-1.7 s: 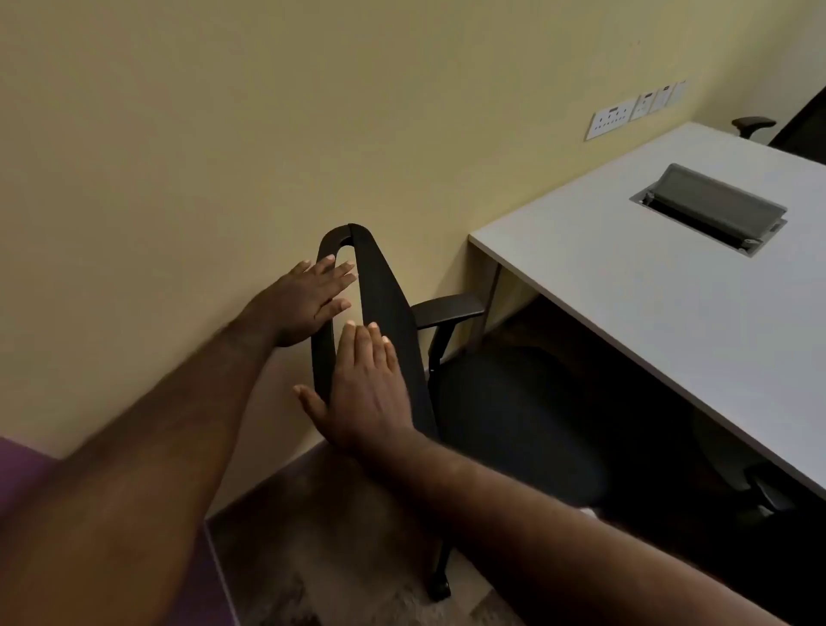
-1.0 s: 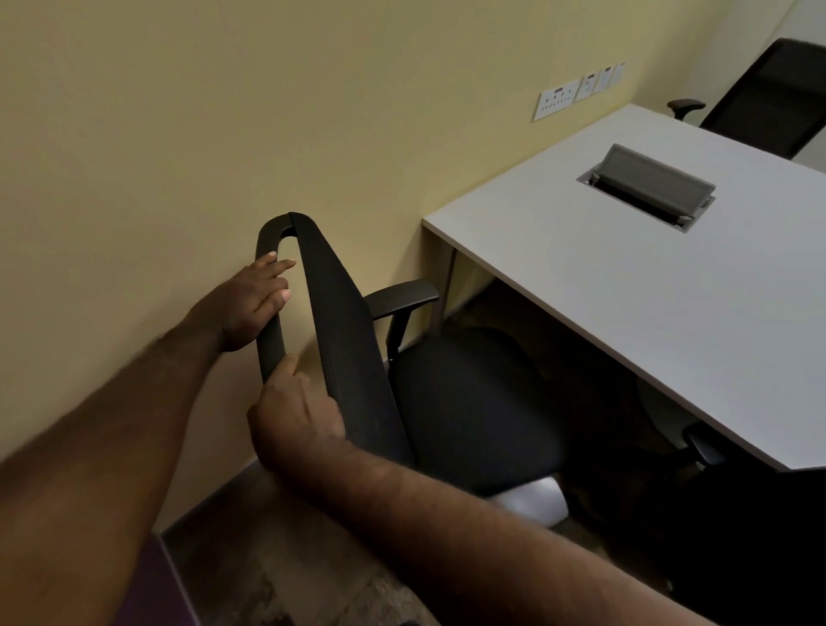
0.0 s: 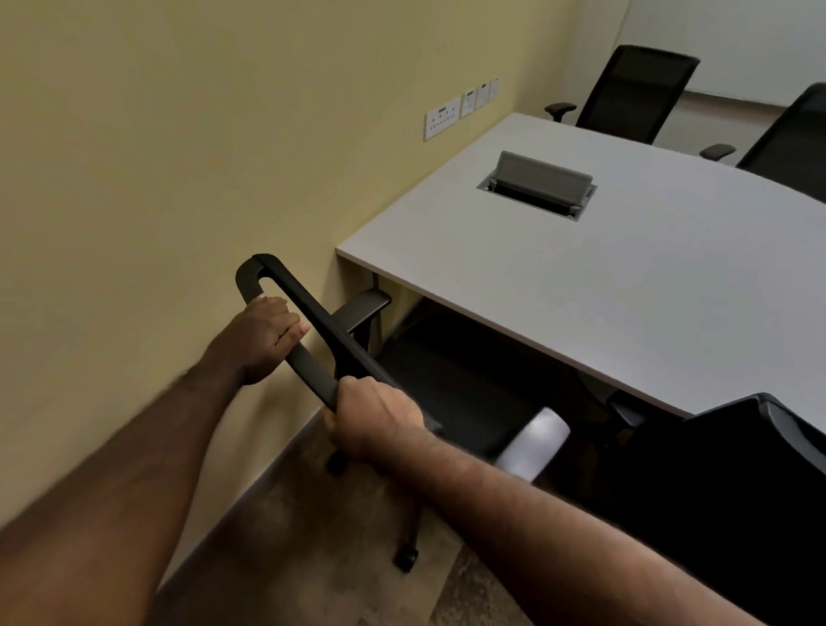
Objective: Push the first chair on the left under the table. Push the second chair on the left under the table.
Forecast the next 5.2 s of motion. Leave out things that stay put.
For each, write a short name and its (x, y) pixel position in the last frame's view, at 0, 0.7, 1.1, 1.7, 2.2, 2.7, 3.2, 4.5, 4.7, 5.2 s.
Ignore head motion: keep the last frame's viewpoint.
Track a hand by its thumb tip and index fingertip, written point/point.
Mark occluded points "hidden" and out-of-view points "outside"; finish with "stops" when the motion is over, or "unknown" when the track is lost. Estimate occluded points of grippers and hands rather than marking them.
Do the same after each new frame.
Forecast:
black mesh office chair: (381, 381) (388, 409) (394, 411) (400, 394) (412, 367) (429, 338) (434, 325) (459, 330) stops
left hand: (302, 320)/(289, 341) (347, 385)/(314, 354) (322, 361)/(324, 350) (334, 334)/(336, 328) (361, 305)/(360, 300) (382, 275)/(384, 270) (393, 254)/(396, 248) (477, 278)/(474, 201) (527, 289)/(527, 196) (751, 371)/(757, 245)
right hand: (322, 406)/(338, 406) (386, 417)/(407, 416) (413, 411)/(424, 404) (426, 377)/(435, 381) (449, 347)/(461, 349) (469, 312)/(480, 309) (479, 287)/(487, 284) (547, 268)/(604, 190) (613, 276)/(690, 191) outside

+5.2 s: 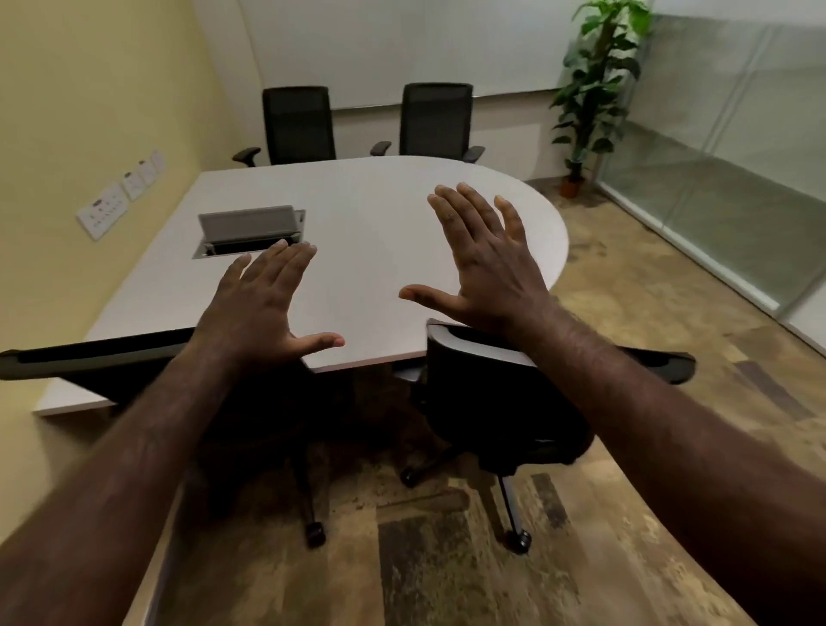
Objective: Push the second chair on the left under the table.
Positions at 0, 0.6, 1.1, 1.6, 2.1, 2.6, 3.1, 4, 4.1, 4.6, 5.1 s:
black mesh office chair: (510, 400) (510, 400) (509, 412) (479, 407) (498, 419) (498, 419) (498, 419) (535, 422) stops
left hand: (342, 336)/(309, 246) (568, 361)/(531, 278) (574, 385)/(541, 324) (534, 375)/(507, 333) (562, 324)/(534, 290) (614, 318)/(610, 293) (588, 372)/(615, 350) (600, 388)/(629, 375) (599, 387)/(630, 376) (602, 386)/(638, 383) (598, 386)/(636, 380)
right hand: (403, 283)/(437, 196) (643, 317)/(663, 246) (628, 382)/(631, 335) (586, 378)/(602, 351) (640, 328)/(640, 305) (658, 349)/(670, 334) (618, 386)/(644, 374) (598, 400)/(639, 394) stops

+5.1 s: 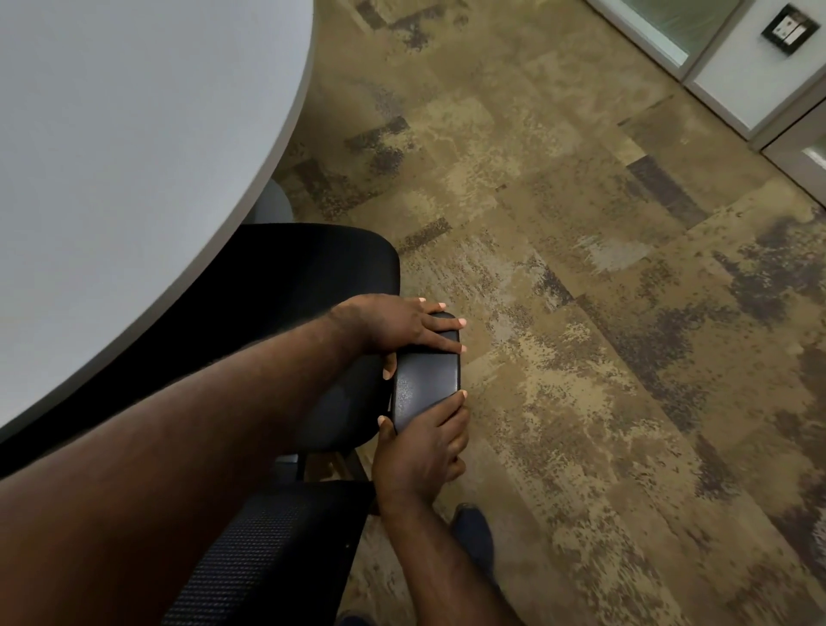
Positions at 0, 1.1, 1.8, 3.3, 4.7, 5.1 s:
black mesh office chair: (316, 439) (201, 485) (201, 485) (295, 444) (193, 355) (181, 347)
left hand: (393, 379)/(464, 340) (129, 517)/(152, 288) unknown
right hand: (384, 416)/(468, 393) (283, 454)/(410, 314) unknown

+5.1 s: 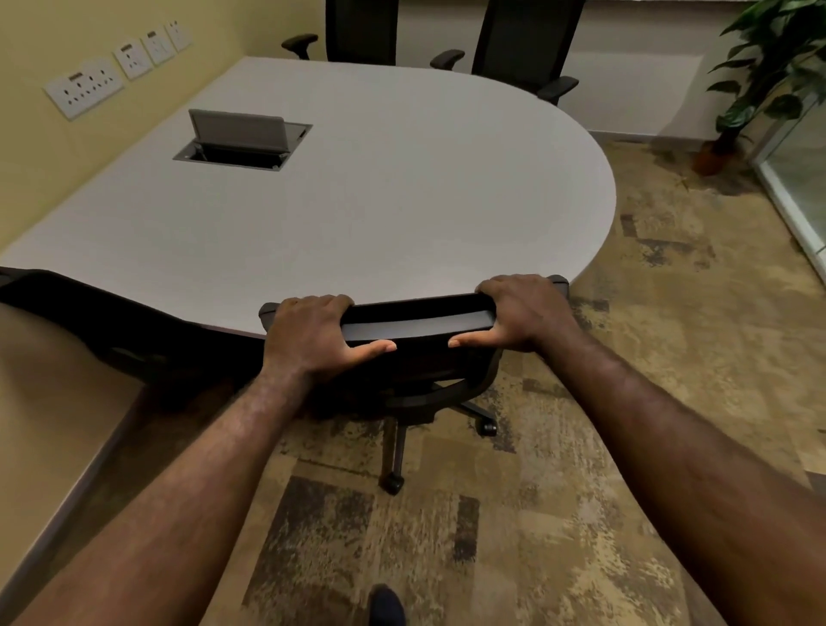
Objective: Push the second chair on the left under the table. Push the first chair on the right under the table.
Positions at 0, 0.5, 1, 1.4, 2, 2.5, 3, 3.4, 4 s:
left hand: (392, 339)/(349, 313) (386, 341)/(347, 305) (400, 323)/(370, 255) (528, 264)/(493, 187) (741, 200)/(682, 150) (724, 154)/(682, 122) (704, 104)/(674, 85) (711, 70)/(672, 61) (642, 47)/(609, 43)
right hand: (450, 338)/(484, 304) (441, 344)/(478, 304) (454, 344)/(495, 245) (582, 292)/(636, 195) (822, 210)/outside (807, 153)/outside (767, 106)/(776, 85) (762, 64)/(755, 49) (683, 39)/(673, 29)

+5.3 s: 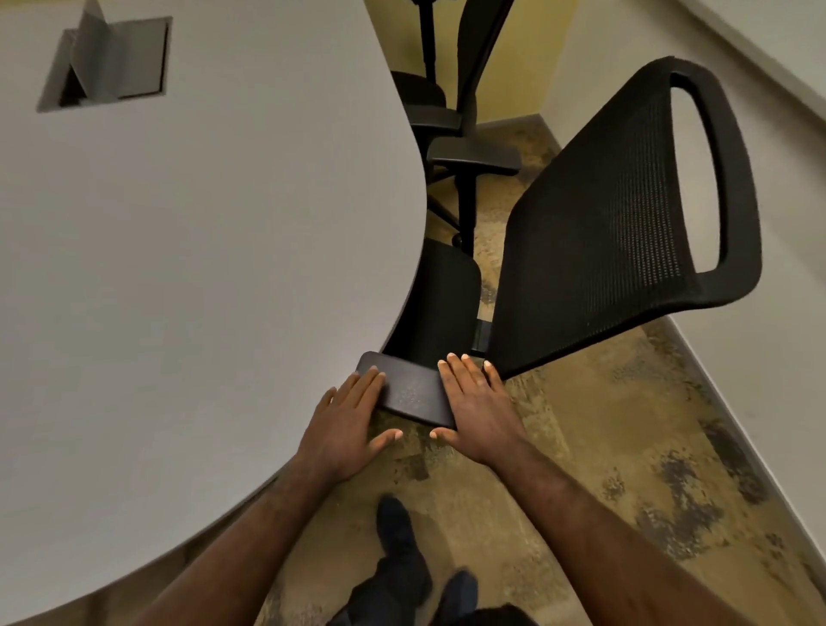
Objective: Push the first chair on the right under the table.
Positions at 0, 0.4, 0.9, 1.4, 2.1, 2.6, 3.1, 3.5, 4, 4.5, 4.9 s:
black mesh office chair: (542, 278) (559, 270) (561, 267) (546, 282) (542, 280) (561, 283) (559, 287) (553, 289) (537, 297) (571, 282) (571, 282)
left hand: (401, 426)/(379, 367) (466, 416)/(428, 348) (467, 435)/(439, 361) (402, 419)/(408, 349) (418, 414)/(420, 354) (469, 422)/(406, 366) (445, 397)/(437, 402) (443, 401)/(432, 406) (442, 406)/(433, 412) (432, 439)/(415, 442) (500, 408)/(434, 354)
right hand: (429, 428)/(444, 356) (505, 399)/(489, 315) (545, 375)/(540, 332) (422, 431)/(445, 361) (455, 437)/(459, 367) (482, 444)/(479, 380) (475, 443)/(476, 374) (467, 442)/(471, 381) (462, 447)/(467, 387) (476, 415)/(482, 363) (628, 331)/(625, 274)

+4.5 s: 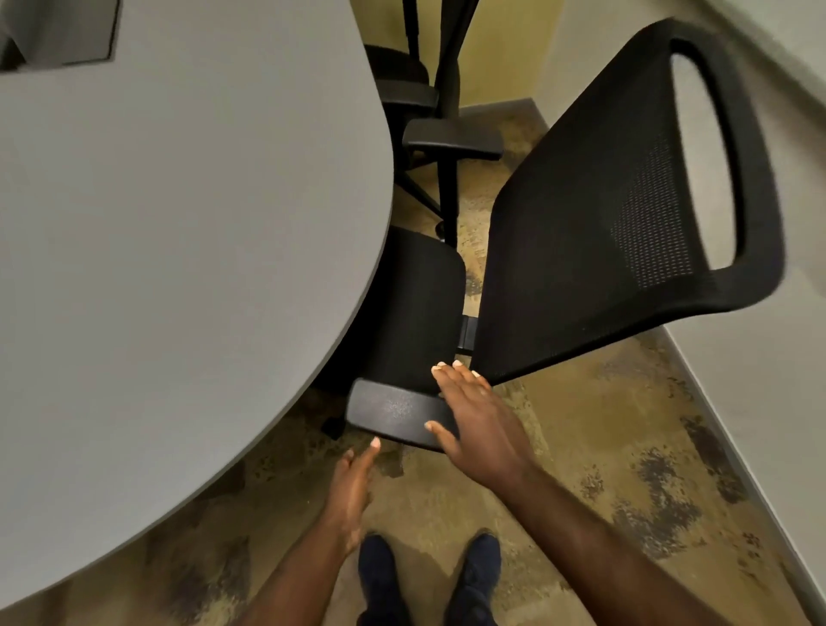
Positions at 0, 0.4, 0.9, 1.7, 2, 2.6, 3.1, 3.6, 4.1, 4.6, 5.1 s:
black mesh office chair: (529, 278) (529, 278) (593, 236) (541, 292) (545, 296) (610, 318) (615, 320) (611, 334) (602, 380) (574, 407) (587, 409)
left hand: (382, 443)/(368, 445) (434, 417)/(371, 353) outside/(667, 164) (787, 181)/(728, 204) (799, 205)/(741, 226) outside outside outside (795, 519)/(756, 481) outside/(592, 567) (677, 605)/(559, 564)
right hand: (425, 419)/(434, 362) (572, 331)/(570, 264) outside/(756, 70) (707, 157)/(716, 145) (714, 175)/(735, 161) (819, 182)/(813, 191) (810, 197)/(825, 201) (825, 280)/outside (788, 419)/(820, 407) (718, 501)/(746, 482) (759, 584)/(736, 479)

